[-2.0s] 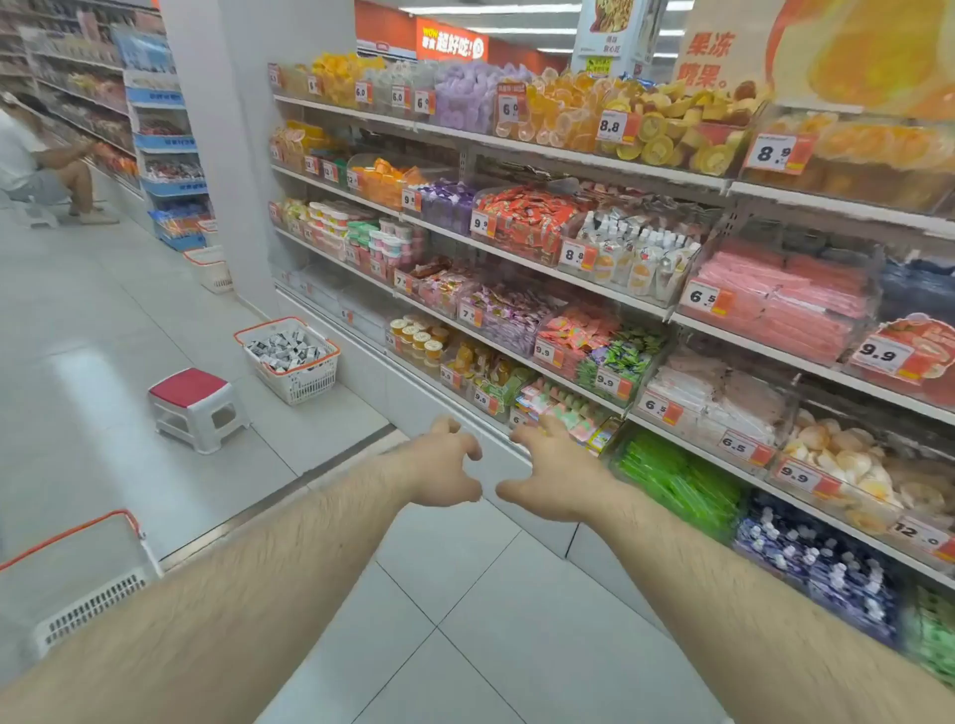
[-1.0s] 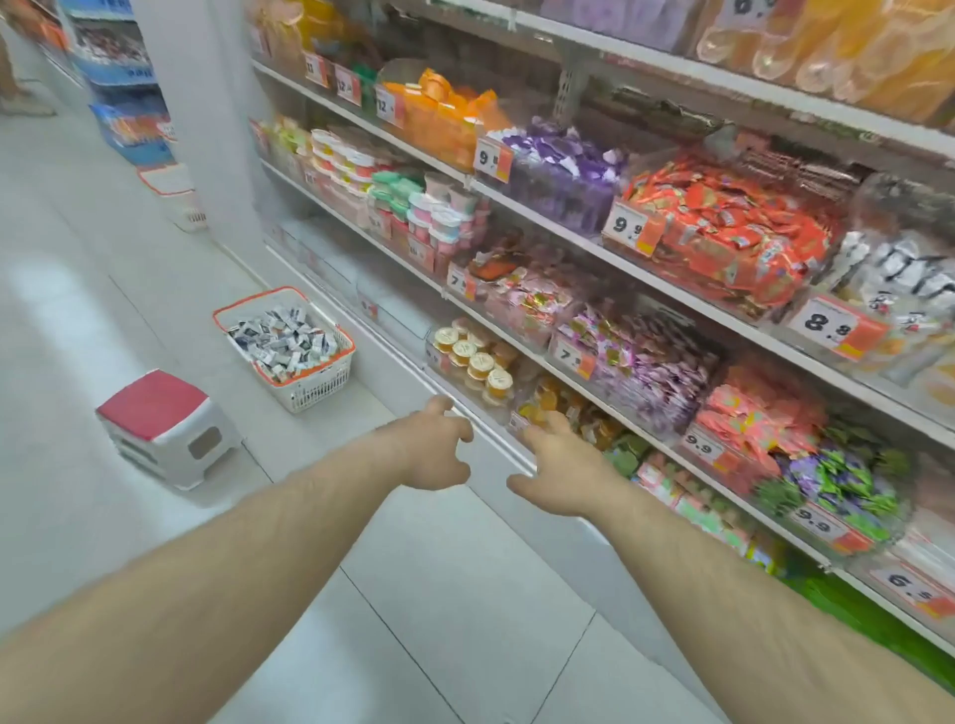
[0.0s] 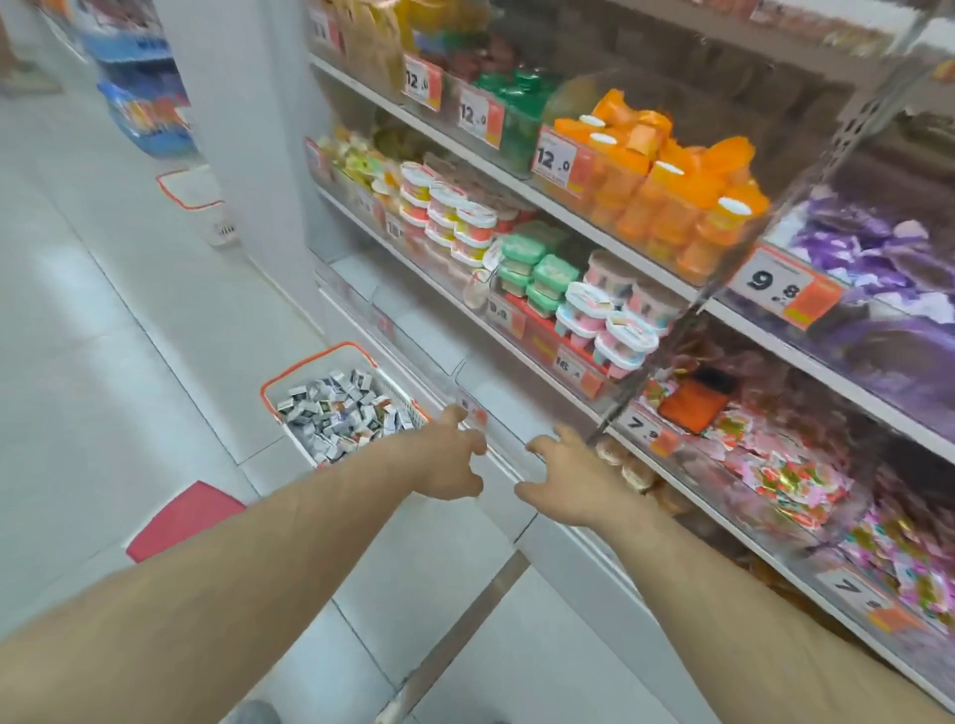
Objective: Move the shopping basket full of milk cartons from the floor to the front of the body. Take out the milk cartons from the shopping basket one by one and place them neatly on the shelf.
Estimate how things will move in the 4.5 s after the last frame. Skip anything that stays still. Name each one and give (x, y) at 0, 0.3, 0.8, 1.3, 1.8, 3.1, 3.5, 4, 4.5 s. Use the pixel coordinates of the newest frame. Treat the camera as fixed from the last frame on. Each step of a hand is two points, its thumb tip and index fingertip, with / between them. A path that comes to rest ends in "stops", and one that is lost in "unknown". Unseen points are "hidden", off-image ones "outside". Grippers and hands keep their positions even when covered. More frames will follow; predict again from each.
left hand: (478, 480)/(483, 440) (338, 408)/(359, 383) (309, 302)/(326, 293) (309, 277)/(326, 279) (298, 274)/(318, 280) (357, 368)/(370, 365) (343, 329)/(356, 321) (332, 308)/(341, 296) (324, 303)/(306, 270)
right hand: (519, 485)/(527, 445) (386, 412)/(409, 382) (335, 311)/(359, 301) (331, 286)/(353, 289) (313, 273)/(332, 280) (360, 374)/(373, 368) (343, 343)/(355, 328) (347, 299)/(347, 304) (321, 305)/(334, 302)

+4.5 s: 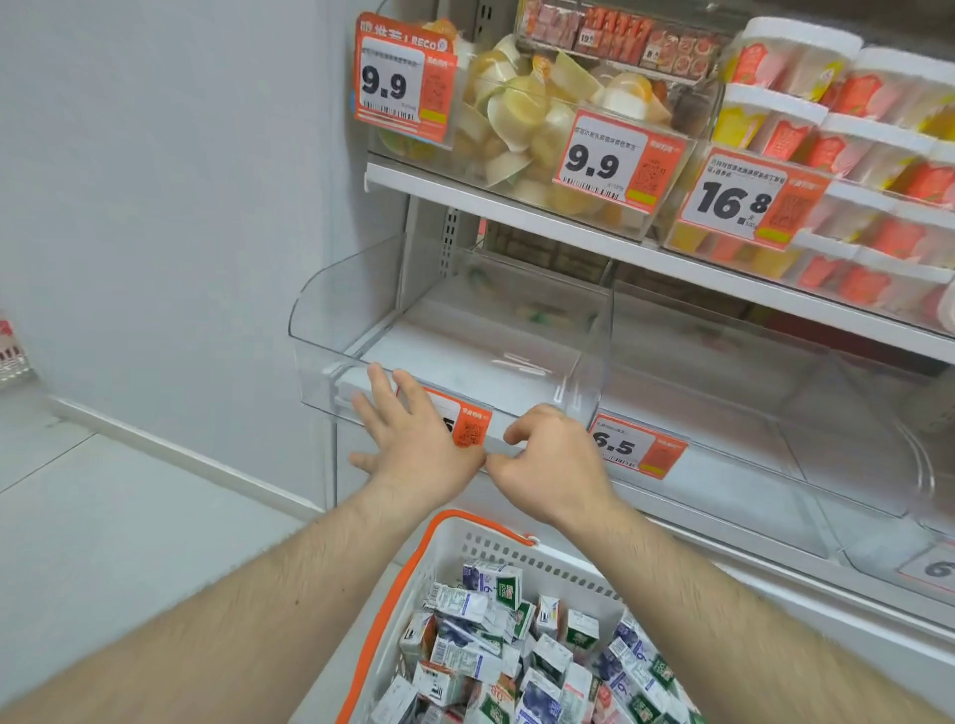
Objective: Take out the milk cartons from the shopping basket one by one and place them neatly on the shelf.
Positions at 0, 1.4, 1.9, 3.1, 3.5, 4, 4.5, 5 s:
left hand: (478, 440)/(389, 368) (559, 449)/(542, 454) (568, 436)/(557, 440) (605, 451)/(585, 382) (906, 579)/(889, 514) (901, 554)/(890, 539) (887, 570)/(890, 540) (896, 613)/(919, 534)
right hand: (493, 448)/(504, 430) (739, 447)/(736, 443) (723, 458)/(717, 461) (746, 519)/(766, 467) outside outside outside outside

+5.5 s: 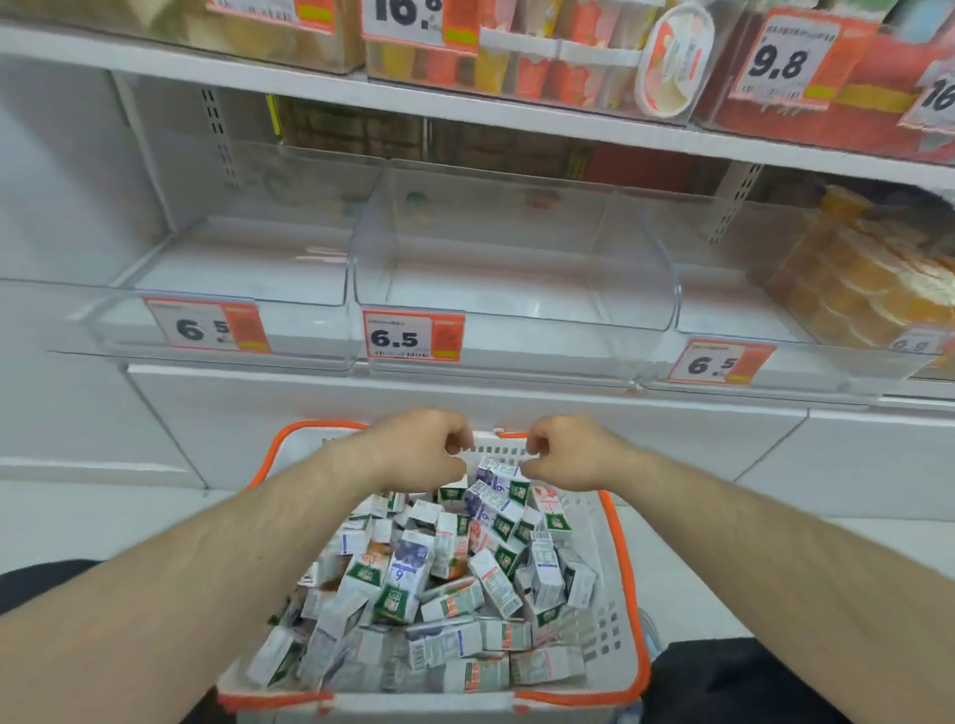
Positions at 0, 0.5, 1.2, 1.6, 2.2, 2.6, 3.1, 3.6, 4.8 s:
white and purple milk carton: hidden (531, 578) (544, 511) (566, 399) (602, 335) (671, 324) (763, 280) (693, 324) (691, 333)
white and purple milk carton: (404, 575) (401, 586) (456, 533) (434, 391) (469, 373) (567, 325) (660, 306) (661, 322) (659, 309)
left hand: (463, 461)/(471, 444) (423, 546)/(419, 524) (469, 500)/(471, 472) (458, 366)/(465, 371) (458, 322)/(506, 352) (586, 318)/(579, 318) (683, 329)/(653, 310) (693, 346)/(657, 331) (689, 333)/(665, 316)
right hand: (524, 465)/(534, 457) (526, 571)/(539, 565) (553, 501)/(552, 496) (568, 379)/(542, 389) (628, 290)/(583, 315) (699, 304)/(653, 304) (779, 266)/(776, 281) (697, 329)/(669, 322) (737, 203)/(762, 254)

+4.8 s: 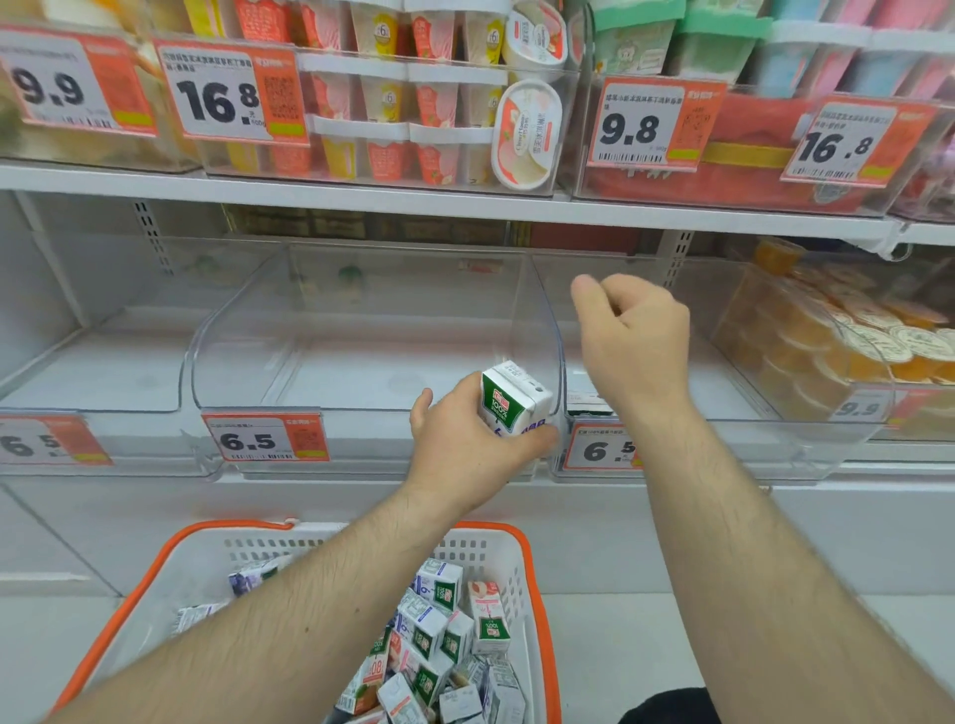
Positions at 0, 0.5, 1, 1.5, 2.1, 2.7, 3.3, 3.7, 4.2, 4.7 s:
white and purple milk carton: (515, 402) (530, 392) (669, 349) (630, 417) stops
white and purple milk carton: (421, 622) (421, 622) (421, 622) (421, 622) (421, 622) (421, 622) (412, 615) (427, 626) (434, 535) (528, 477)
white and orange milk carton: (363, 670) (363, 670) (363, 670) (363, 670) (363, 670) (363, 670) (364, 673) (374, 645) (356, 550) (439, 523)
left hand: (559, 426)/(526, 408) (553, 409)/(526, 374) (599, 406)/(554, 354) (583, 410)/(559, 359) (562, 450)/(564, 389) (390, 601)/(396, 568) (363, 640)/(367, 601) (371, 653)/(376, 612) (344, 515)/(344, 500) (493, 529)/(477, 474)
right hand: (587, 280)/(615, 337) (518, 347)/(537, 373) (686, 320)/(703, 297) (642, 406)/(644, 418) (672, 364)/(648, 366) (442, 593)/(451, 611) (411, 646)/(437, 613) (441, 628)/(446, 618) (448, 544)/(441, 515) (501, 504)/(527, 417)

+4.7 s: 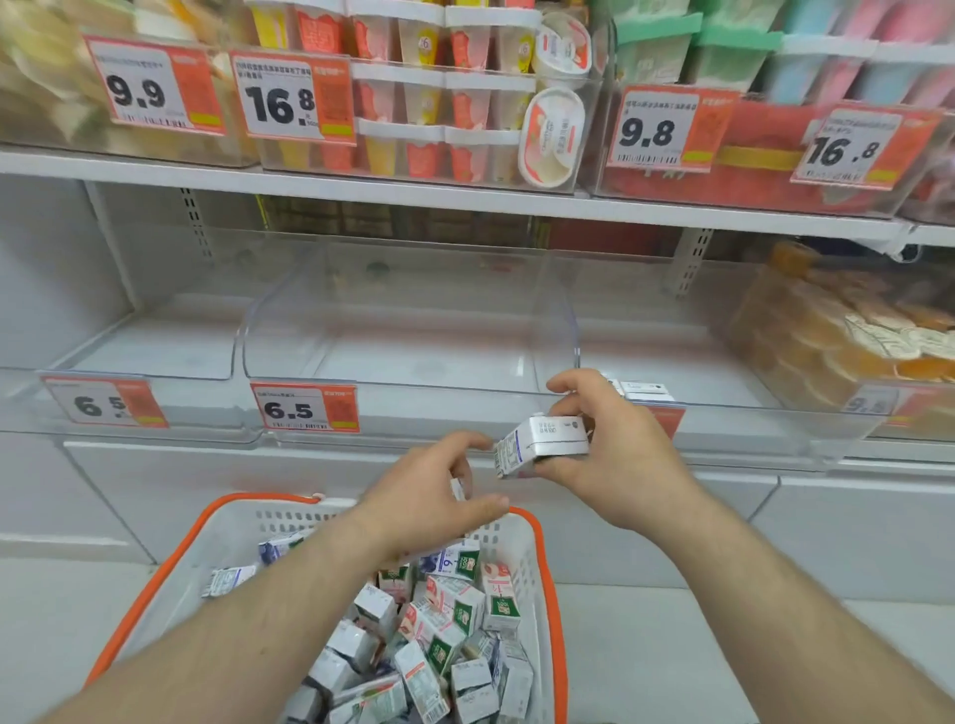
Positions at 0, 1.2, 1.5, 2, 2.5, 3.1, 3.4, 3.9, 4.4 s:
white and purple milk carton: (542, 443) (680, 389) (684, 408) stops
white and orange milk carton: (458, 490) hidden hidden (577, 477) (521, 490) (483, 440) (395, 420) (322, 290) (295, 372)
left hand: (508, 495)/(494, 446) (577, 440)/(588, 380) (575, 439)/(586, 379) (573, 435)/(586, 368) (529, 411)/(530, 417) (506, 498)/(492, 426) (405, 456)/(409, 374) (262, 362)/(236, 293) (241, 381)/(263, 323)
right hand: (517, 468)/(543, 389) (670, 373)/(672, 362) (679, 386)/(663, 394) (684, 367)/(677, 396) (556, 412)/(548, 421) (479, 452)/(499, 429) (398, 374)/(419, 379) (358, 279)/(345, 277) (267, 372)/(297, 379)

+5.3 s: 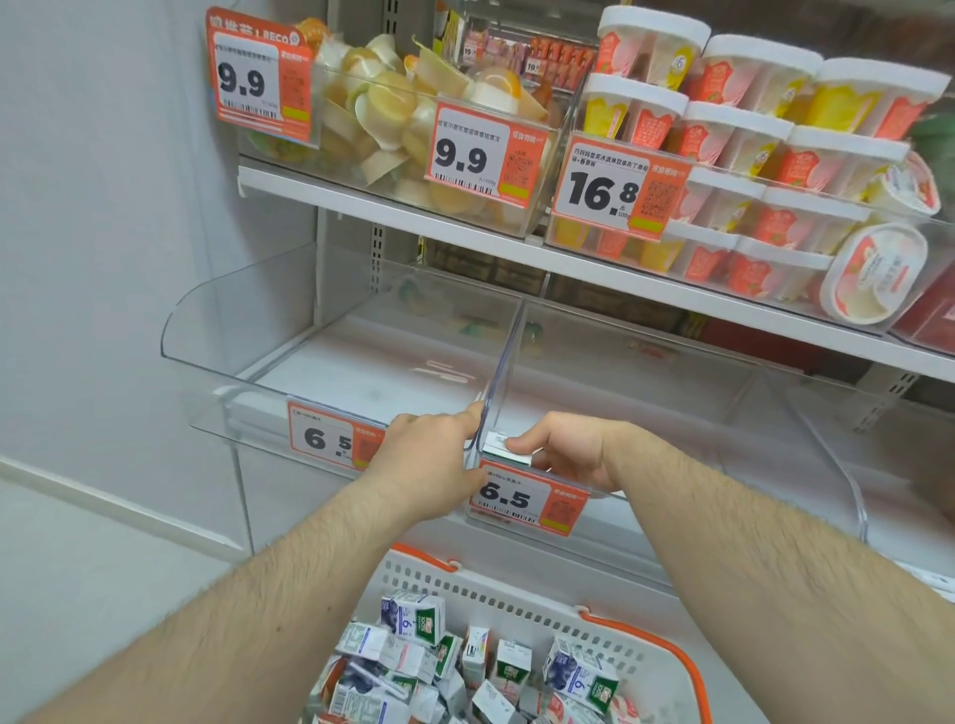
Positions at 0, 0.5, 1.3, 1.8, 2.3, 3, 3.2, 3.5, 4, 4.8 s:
white and purple milk carton: hidden hidden hidden outside (486, 678) (498, 723) (498, 723) hidden hidden hidden
white and orange milk carton: hidden outside outside outside (645, 694) (608, 601) (610, 602) (626, 629) (650, 426) (560, 480)
left hand: (489, 462)/(494, 397) (515, 542)/(519, 523) unknown
right hand: (502, 452)/(498, 474) (572, 506)/(581, 529) outside outside (683, 703)/(645, 636) (657, 580)/(663, 556) (665, 556)/(647, 568) (622, 566)/(610, 584) (660, 377)/(639, 376) (554, 465)/(534, 483)

